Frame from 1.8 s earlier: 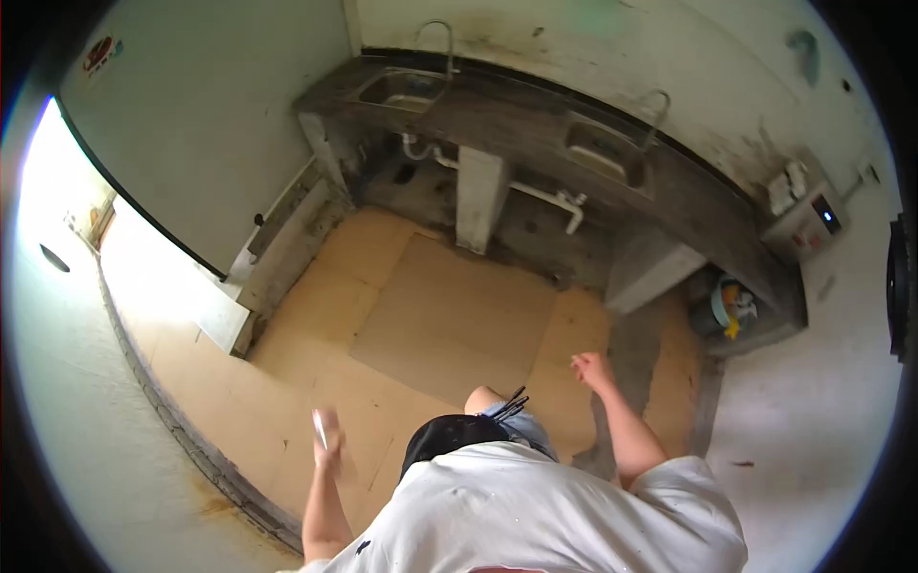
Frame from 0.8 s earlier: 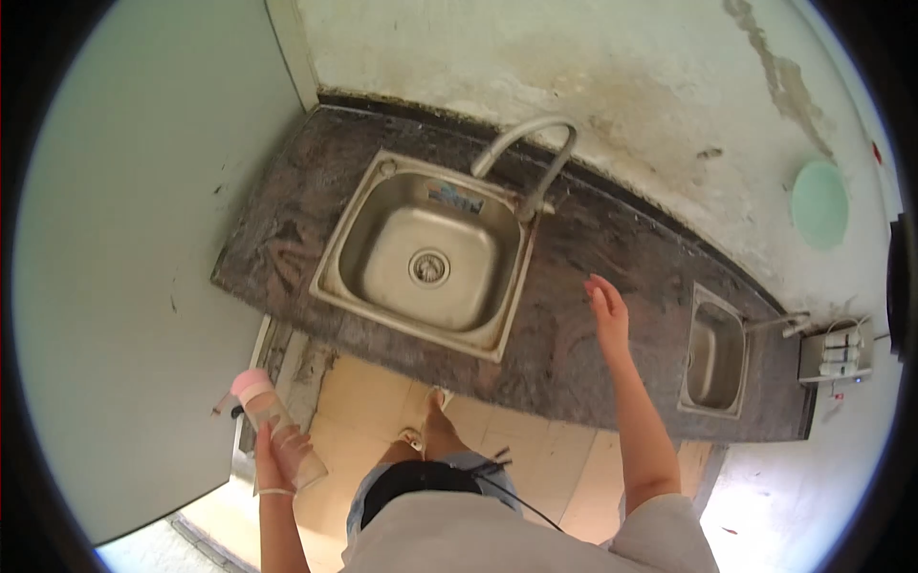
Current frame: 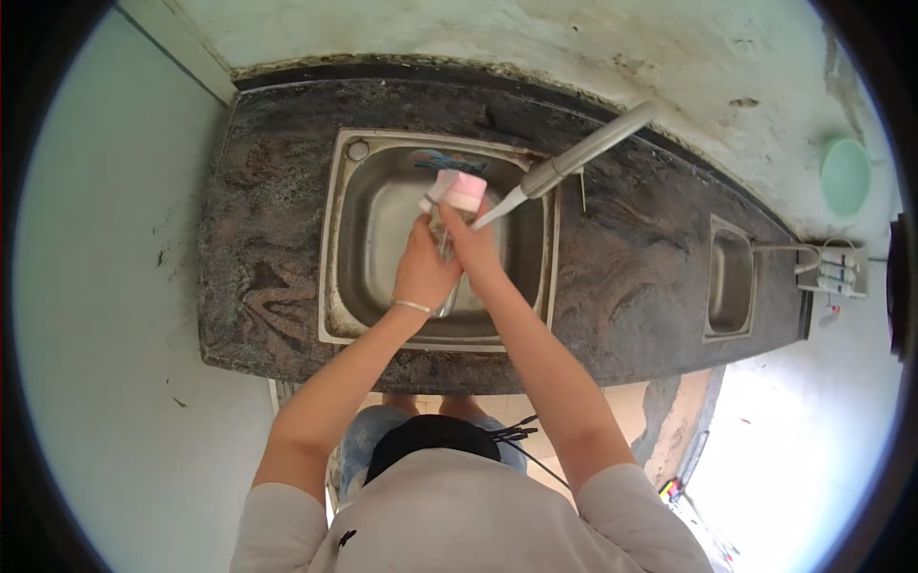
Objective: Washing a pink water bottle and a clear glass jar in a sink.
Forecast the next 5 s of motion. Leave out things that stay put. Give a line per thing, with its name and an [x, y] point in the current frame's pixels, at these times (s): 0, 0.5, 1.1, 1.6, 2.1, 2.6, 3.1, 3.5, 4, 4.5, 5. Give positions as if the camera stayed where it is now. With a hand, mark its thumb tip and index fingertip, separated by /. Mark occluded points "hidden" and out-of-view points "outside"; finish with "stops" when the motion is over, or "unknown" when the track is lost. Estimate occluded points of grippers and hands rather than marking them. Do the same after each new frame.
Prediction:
clear bottle body: [446, 232] [454, 232] [499, 224] [458, 251] [437, 260] [453, 246] [466, 252] [480, 237] [477, 226] [475, 226] [470, 224]
pink bottle cap: [460, 188] [477, 190] [568, 219] [497, 190] [485, 195] [464, 183] [456, 198] [483, 181] [482, 173] stops
pale pink bottle collar: [456, 202] [469, 202] [551, 219] [485, 205] [476, 203] [460, 202] [457, 213] [480, 200] [481, 192] stops
left hand: [469, 249]/[431, 221] [474, 249]/[452, 214] [449, 197]/[448, 196] [490, 231]/[475, 197] [482, 230]/[469, 209] [477, 223]/[452, 197] [478, 214]/[490, 217] [509, 220]/[520, 214] [507, 203]/[518, 197] stops
right hand: [453, 208]/[459, 195] [461, 192]/[471, 188] [544, 203]/[553, 207] [514, 207]/[499, 188] [476, 177]/[467, 168] [486, 193]/[487, 194] [487, 231]/[484, 201] [511, 228]/[517, 197] [507, 217]/[520, 182] stops

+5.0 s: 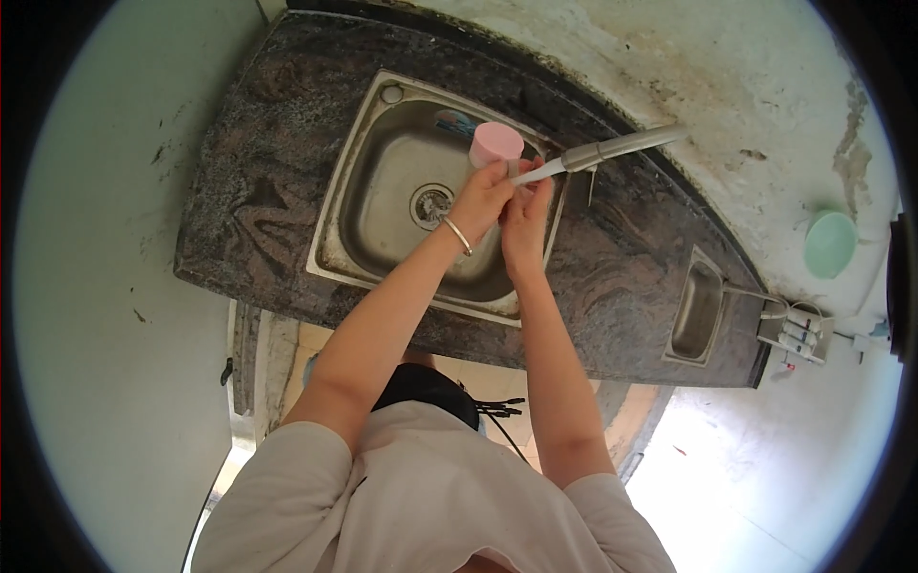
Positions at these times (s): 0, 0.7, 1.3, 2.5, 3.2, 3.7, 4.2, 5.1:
clear bottle body: [478, 186] [464, 183] [473, 187] [486, 196] [449, 183] [459, 188] [457, 217] [417, 186]
pink bottle cap: [498, 142] [497, 144] [498, 140] [514, 151] [513, 182] [527, 186] [506, 189] [520, 186]
pale pink bottle collar: [489, 158] [488, 157] [490, 155] [497, 156] [496, 182] [513, 187] [504, 178] hidden
left hand: [512, 175]/[526, 176] [510, 175]/[525, 175] [517, 172]/[529, 178] [506, 190]/[506, 183] [470, 204]/[475, 160] [476, 210]/[483, 170] [472, 231]/[471, 194] [519, 160]/[520, 150]
right hand: [515, 188]/[533, 162] [511, 188]/[528, 164] [517, 187]/[534, 161] [519, 163]/[525, 170] [502, 182]/[512, 156] [516, 189]/[525, 163] [536, 171]/[521, 159] [532, 166]/[516, 153]

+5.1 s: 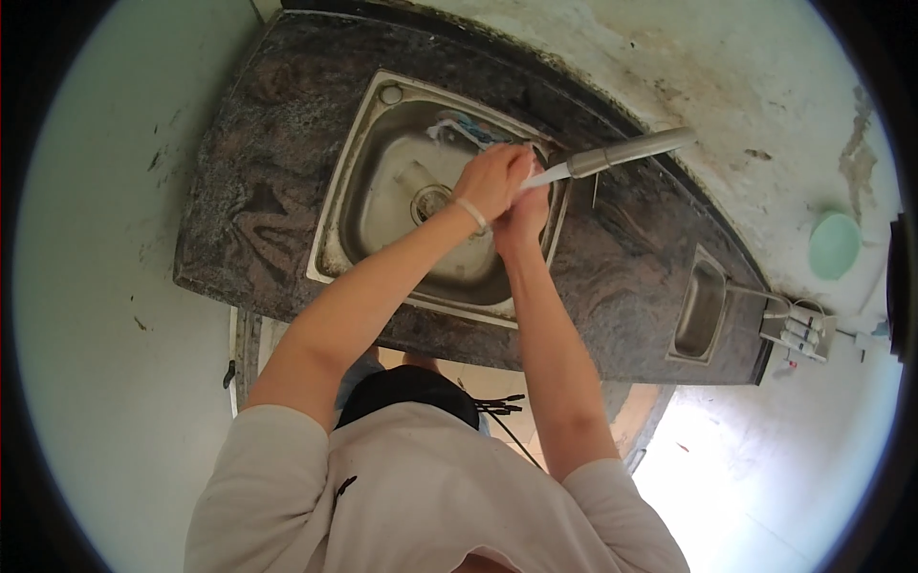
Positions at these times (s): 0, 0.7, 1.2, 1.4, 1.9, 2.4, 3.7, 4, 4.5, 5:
pink bottle cap: [526, 189] [528, 186] [529, 184] [538, 181] [537, 177] [528, 188] [514, 206] [528, 184] [529, 165] [553, 184]
pale pink bottle collar: hidden hidden hidden hidden hidden hidden [514, 206] [526, 181] [525, 158] [493, 168]
left hand: [526, 163]/[527, 152] [517, 149]/[519, 148] [527, 156]/[529, 153] [532, 175]/[531, 162] [526, 162]/[522, 151] [534, 199]/[542, 160] [508, 139]/[503, 147] [523, 190]/[505, 185] [512, 161]/[507, 150] [477, 117]/[511, 134]
right hand: [539, 168]/[523, 155] [537, 159]/[543, 146] [533, 169]/[541, 157] [539, 175]/[548, 154] [530, 176]/[530, 154] [556, 180]/[527, 168] [548, 173]/[519, 170] [570, 166]/[551, 162] [522, 150]/[537, 141] [574, 170]/[572, 150]

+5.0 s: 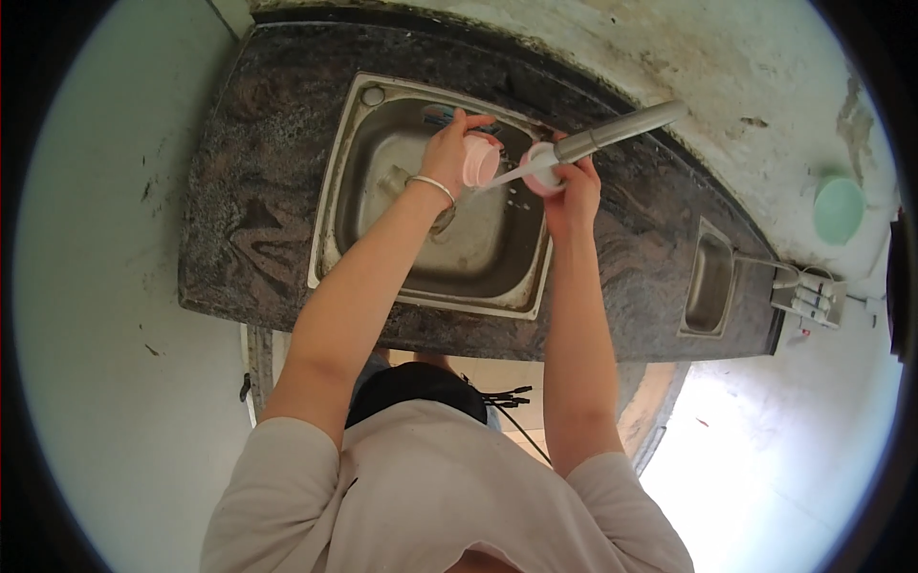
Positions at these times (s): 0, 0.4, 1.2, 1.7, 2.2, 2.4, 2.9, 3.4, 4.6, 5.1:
pink bottle cap: [542, 169] [517, 210] [503, 231] [508, 226] [513, 227] [512, 223] [507, 228] [512, 216] [507, 232] [512, 226]
pale pink bottle collar: [480, 159] [508, 146] [511, 166] [516, 164] [517, 164] [516, 164] [511, 166] [518, 157] [506, 170] [512, 165]
left hand: [458, 110]/[494, 122] [522, 140]/[518, 137] [495, 129]/[515, 153] [506, 125]/[521, 148] [509, 118]/[529, 147] [512, 126]/[522, 150] [509, 129]/[529, 149] [515, 123]/[521, 134] [502, 113]/[521, 143] [513, 106]/[524, 141]
right hand: [562, 152]/[558, 132] [524, 173]/[524, 159] [506, 183]/[508, 179] [510, 173]/[513, 156] [511, 178]/[514, 158] [513, 173]/[513, 159] [506, 178]/[511, 156] [512, 167]/[514, 152] [506, 185]/[508, 161] [512, 176]/[512, 155]

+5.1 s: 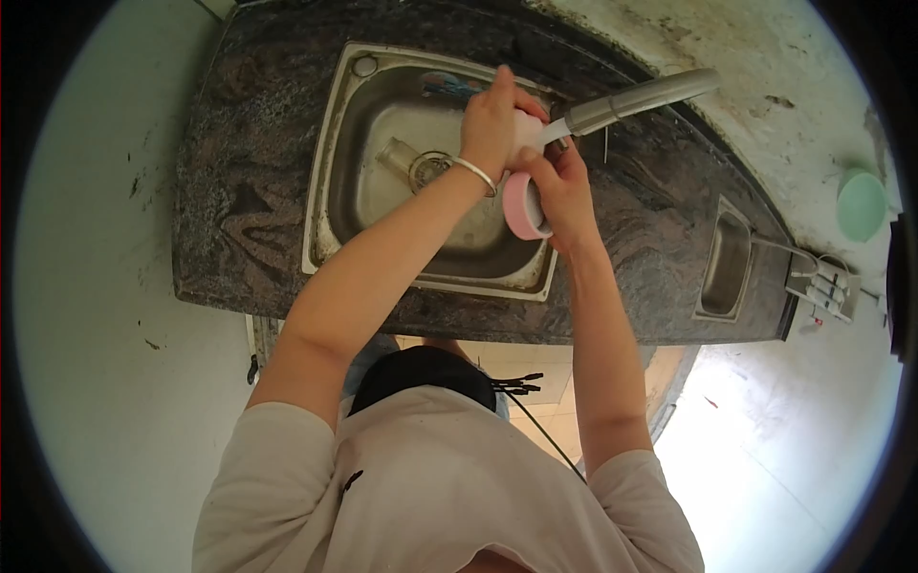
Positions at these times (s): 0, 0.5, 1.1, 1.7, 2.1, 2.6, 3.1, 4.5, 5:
pale pink bottle collar: [525, 139] [524, 135] [525, 142] [534, 137] [531, 134] [528, 130] [524, 125] [525, 116] [536, 115]
left hand: [525, 74]/[538, 113] [490, 78]/[532, 110] [489, 52]/[526, 89] [542, 75]/[532, 112] [551, 77]/[553, 76] [516, 63]/[529, 60] [502, 52]/[525, 59] [510, 77]/[530, 89] [516, 83]/[524, 90]

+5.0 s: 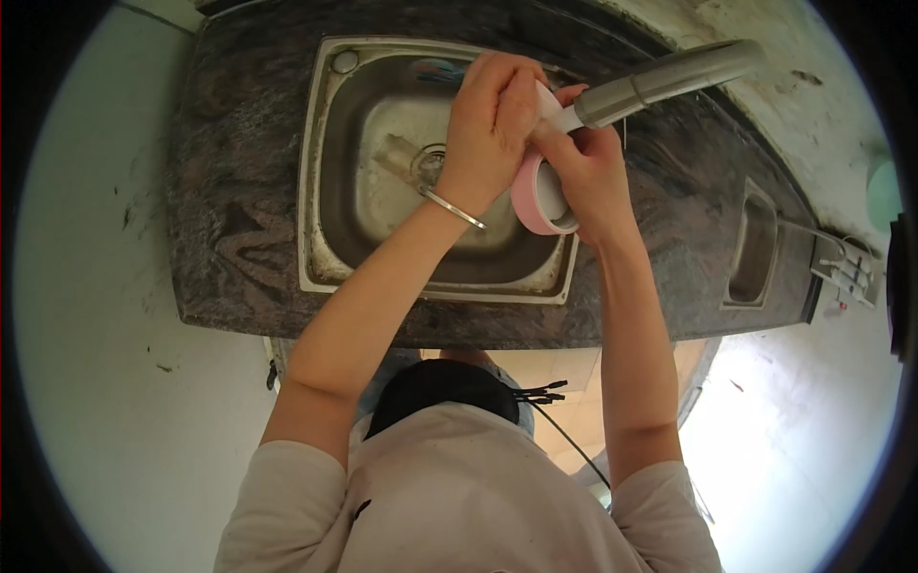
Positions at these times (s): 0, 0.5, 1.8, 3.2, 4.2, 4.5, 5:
pale pink bottle collar: [545, 105] [537, 107] [539, 90] [532, 110] [538, 107] [525, 110] [525, 99]
left hand: [517, 69]/[529, 76] [520, 67]/[543, 80] [498, 52]/[524, 64] [517, 61]/[541, 81] [512, 61]/[548, 82] [497, 61]/[533, 88] [511, 63]/[535, 84]

